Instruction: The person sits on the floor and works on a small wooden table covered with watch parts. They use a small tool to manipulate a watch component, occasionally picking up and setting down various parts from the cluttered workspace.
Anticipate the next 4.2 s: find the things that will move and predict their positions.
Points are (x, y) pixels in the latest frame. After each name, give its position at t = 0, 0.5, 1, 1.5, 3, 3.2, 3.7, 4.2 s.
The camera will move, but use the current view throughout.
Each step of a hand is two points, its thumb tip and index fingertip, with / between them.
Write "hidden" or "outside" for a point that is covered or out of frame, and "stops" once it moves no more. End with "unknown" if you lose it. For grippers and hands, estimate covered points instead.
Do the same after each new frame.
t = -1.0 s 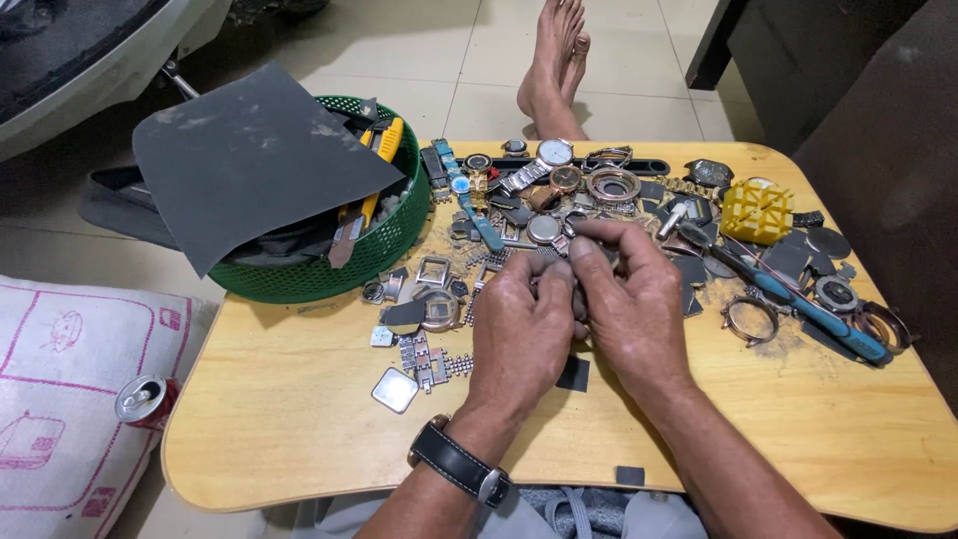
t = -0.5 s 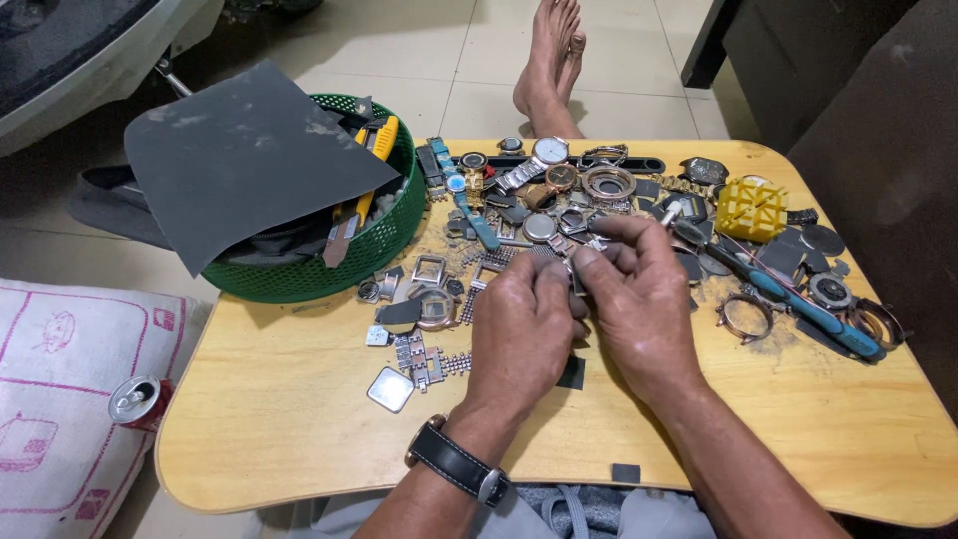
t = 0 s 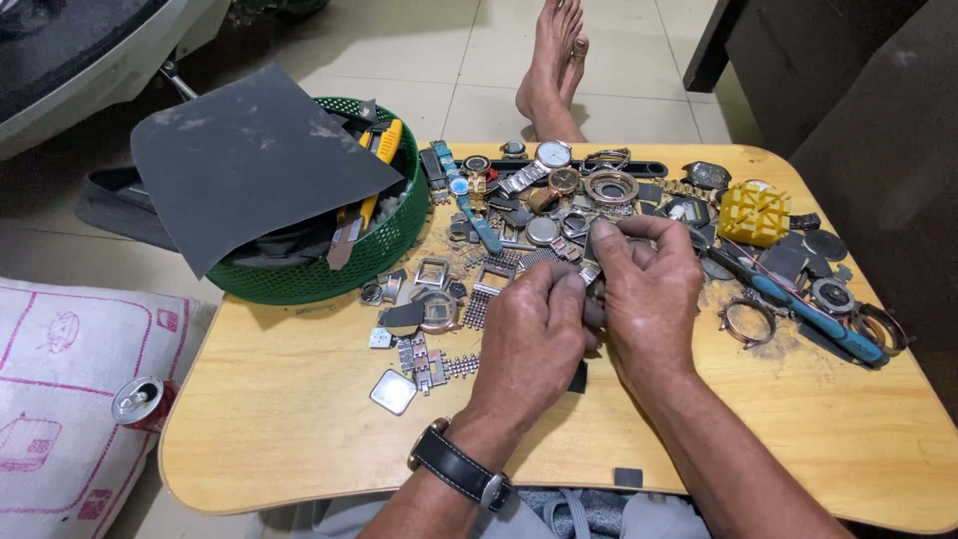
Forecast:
left hand: (572, 284)/(590, 290) (552, 276)/(574, 277) (550, 276)/(574, 283) (573, 295)/(588, 295) (560, 286)/(582, 290) (569, 287)/(591, 296) (562, 289)/(586, 292) (542, 248)/(543, 208)
right hand: (604, 230)/(625, 222) (588, 242)/(605, 222) (581, 248)/(614, 220) (581, 239)/(591, 225) (581, 250)/(604, 222) (595, 238)/(613, 225) (588, 241)/(607, 223) (608, 237)/(629, 227)

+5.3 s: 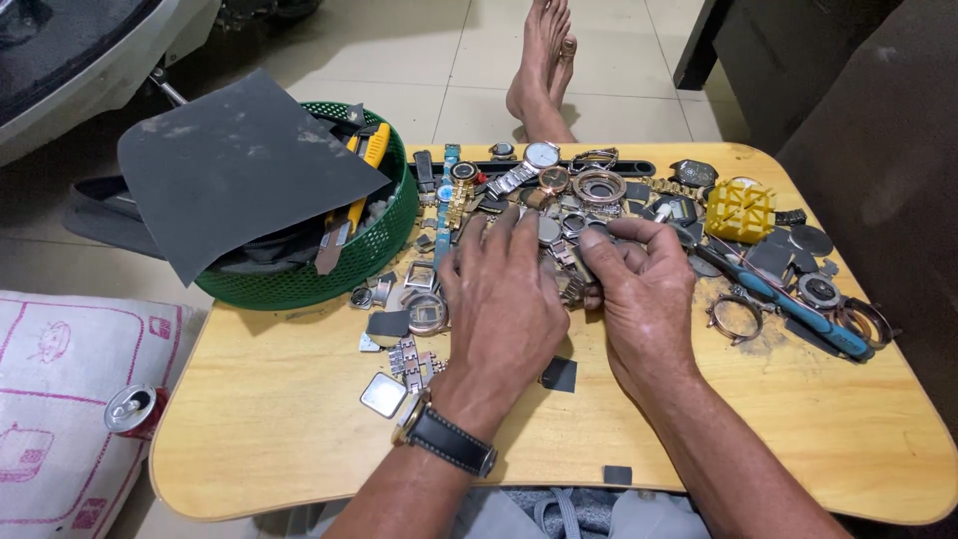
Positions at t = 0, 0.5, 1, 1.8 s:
silver metal watch with link band: (572, 274) (566, 273) (560, 280) (593, 277)
small flat sanding tool: (582, 264) (572, 278) (560, 285) (611, 262)
left hand: (537, 270)/(529, 218) (570, 296)/(576, 304) (549, 298)/(568, 304) (583, 321)/(582, 264)
right hand: (588, 236)/(615, 227) (573, 241)/(603, 220) (549, 264)/(568, 237) (622, 240)/(637, 223)

